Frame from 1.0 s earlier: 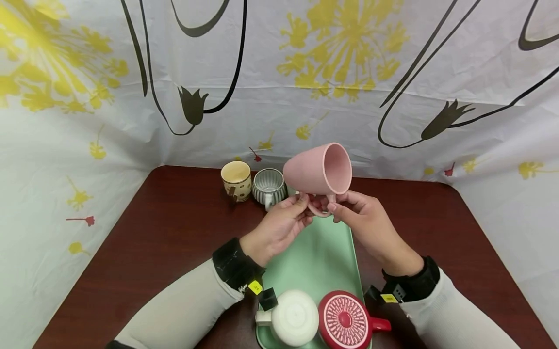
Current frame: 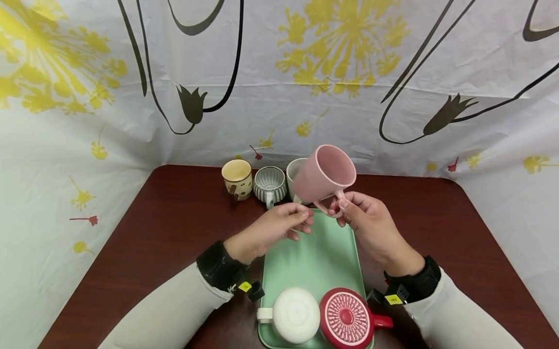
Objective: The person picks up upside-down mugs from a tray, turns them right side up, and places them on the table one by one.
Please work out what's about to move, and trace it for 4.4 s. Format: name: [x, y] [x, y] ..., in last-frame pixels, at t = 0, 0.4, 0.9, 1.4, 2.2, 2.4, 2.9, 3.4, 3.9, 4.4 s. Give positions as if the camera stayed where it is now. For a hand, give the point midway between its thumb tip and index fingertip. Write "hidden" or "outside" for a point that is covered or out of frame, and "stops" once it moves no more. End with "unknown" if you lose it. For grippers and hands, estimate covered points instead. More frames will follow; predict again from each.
pink mug: [323, 174] [341, 172] [352, 178] [341, 183] stops
left hand: [314, 216] [294, 217] [269, 223] [266, 226] [268, 228] stops
right hand: [340, 205] [352, 200] [358, 199] [348, 202] [344, 204] [345, 204] [345, 203] [361, 206] [372, 256] [376, 314]

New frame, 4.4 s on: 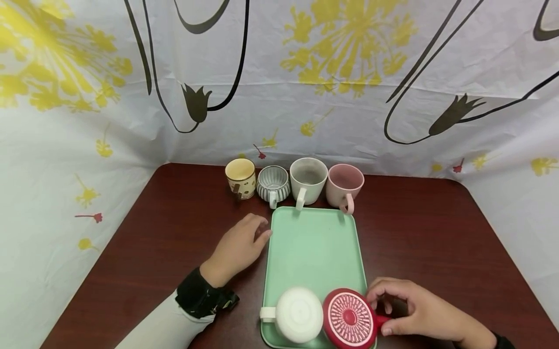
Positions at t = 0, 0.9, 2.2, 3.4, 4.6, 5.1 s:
red mug with white interior: [349, 318] [350, 318] [358, 287] [345, 223] [316, 188] [313, 195]
left hand: [272, 230] [272, 231] [272, 232] [273, 232] [313, 225] [314, 226]
right hand: [380, 315] [383, 334] [388, 282] [366, 242] [330, 214] [312, 223]

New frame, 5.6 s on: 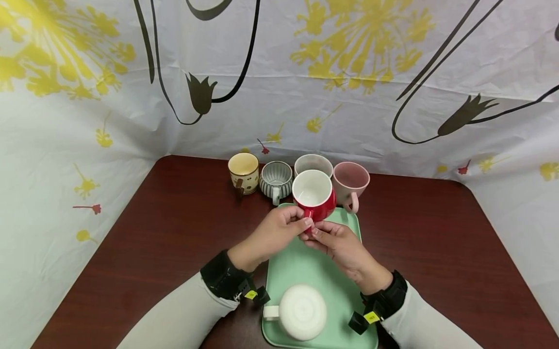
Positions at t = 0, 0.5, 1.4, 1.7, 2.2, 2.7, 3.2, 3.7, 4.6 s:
red mug with white interior: [314, 196] [320, 197] [389, 190] [395, 192] [388, 195] [385, 195] stops
left hand: [315, 225] [317, 225] [384, 215] [395, 214] [395, 215] unknown
right hand: [311, 231] [323, 236] [392, 267] [397, 265] [406, 264] [404, 267] [401, 270] stops

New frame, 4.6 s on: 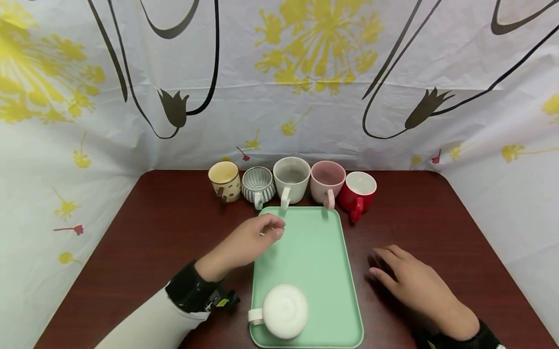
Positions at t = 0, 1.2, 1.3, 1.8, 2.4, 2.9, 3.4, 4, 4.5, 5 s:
white mug with steel interior: [285, 311] [285, 311] [285, 311] [285, 311] [289, 310] [293, 307] [297, 286] [293, 253] [292, 240] [284, 231]
left hand: [288, 229] [274, 275] [273, 285] [262, 320] [260, 319] [266, 315] [278, 290] [273, 254] [272, 249] [266, 243]

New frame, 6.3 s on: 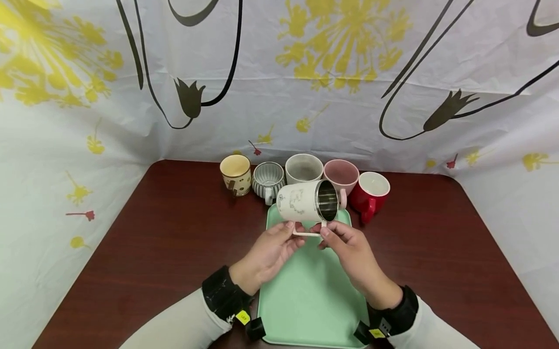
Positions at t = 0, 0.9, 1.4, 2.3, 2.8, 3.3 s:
white mug with steel interior: [307, 202] [317, 203] [357, 195] [423, 181] [408, 190] [407, 191]
left hand: [302, 227] [311, 236] [295, 238] [272, 233] stops
right hand: [322, 234] [334, 232] [374, 220] [431, 196] [419, 199] [415, 200]

